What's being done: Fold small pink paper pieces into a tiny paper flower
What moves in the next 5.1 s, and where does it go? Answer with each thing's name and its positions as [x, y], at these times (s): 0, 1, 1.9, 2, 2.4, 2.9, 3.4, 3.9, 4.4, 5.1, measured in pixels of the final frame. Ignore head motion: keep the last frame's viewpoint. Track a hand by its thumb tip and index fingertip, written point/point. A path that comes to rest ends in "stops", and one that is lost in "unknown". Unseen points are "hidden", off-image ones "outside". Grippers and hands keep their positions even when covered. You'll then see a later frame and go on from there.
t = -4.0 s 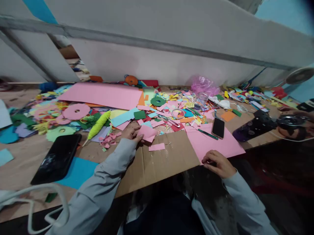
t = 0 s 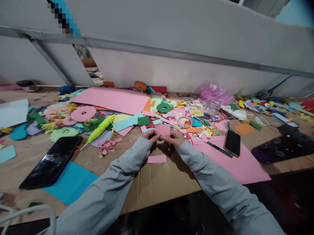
small pink paper piece: [163, 131] [165, 143] [164, 137] [165, 137] [164, 137] [164, 137] [167, 139] [167, 139] [165, 131] [164, 131]
right hand: [162, 137]/[161, 134] [170, 138]/[164, 137] [163, 135]/[165, 132] [163, 135]/[165, 134] [164, 134]/[165, 135] [164, 135]/[165, 134] [163, 137]/[165, 133] [168, 129]/[169, 130] [163, 135]/[165, 136] [161, 137]/[163, 138]

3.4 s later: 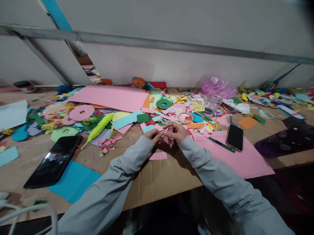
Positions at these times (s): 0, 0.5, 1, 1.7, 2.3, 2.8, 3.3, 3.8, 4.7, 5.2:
small pink paper piece: [167, 136] [167, 135] [165, 127] [164, 127] [160, 126] [168, 137] [158, 124] [157, 124] [155, 121] [156, 121]
red-handled scissors: hidden hidden hidden hidden hidden hidden [177, 128] [177, 130] [168, 129] [169, 129]
left hand: [164, 134]/[161, 138] [164, 133]/[160, 138] [161, 131]/[159, 135] [162, 132]/[158, 135] [158, 129]/[154, 133] [165, 140]/[161, 142] [157, 126]/[153, 131] stops
right hand: [163, 133]/[165, 129] [168, 125]/[169, 127] [163, 132]/[165, 132] [161, 134]/[163, 134] [167, 126]/[170, 126] [164, 131]/[166, 131] [178, 124]/[179, 124] [182, 125]/[182, 124] [167, 128]/[165, 134] [167, 128]/[166, 135]

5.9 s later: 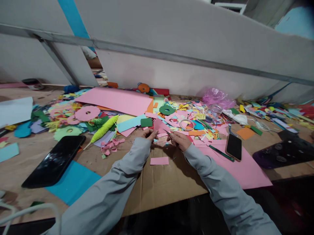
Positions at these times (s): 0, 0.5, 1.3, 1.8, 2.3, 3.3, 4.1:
small pink paper piece: [160, 126] [160, 126] [161, 127] [162, 128] [161, 127] [164, 131] [165, 133]
left hand: [160, 130]/[156, 136] [160, 130]/[156, 136] [160, 131]/[157, 137] [161, 132]/[158, 137] [160, 131]/[157, 137] [164, 135]/[161, 139] [166, 137]/[162, 142]

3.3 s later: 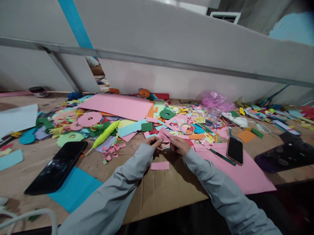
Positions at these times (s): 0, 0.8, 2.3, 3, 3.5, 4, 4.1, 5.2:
small pink paper piece: [164, 135] [165, 137] [167, 141] stops
left hand: [164, 139]/[161, 143] [166, 141]/[163, 146] [168, 142]/[165, 148] [166, 140]/[162, 145] [168, 143]/[167, 147] stops

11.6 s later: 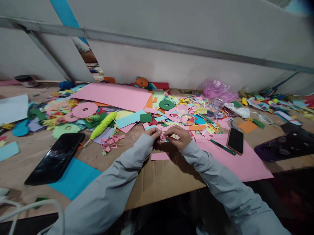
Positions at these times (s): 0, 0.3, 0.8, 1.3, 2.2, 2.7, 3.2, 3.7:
left hand: [165, 131]/[160, 136] [166, 133]/[160, 134] [167, 134]/[164, 136] [168, 134]/[162, 135] [167, 136]/[164, 135] [168, 138]/[165, 136] [168, 137]/[164, 138] [167, 133]/[164, 136]

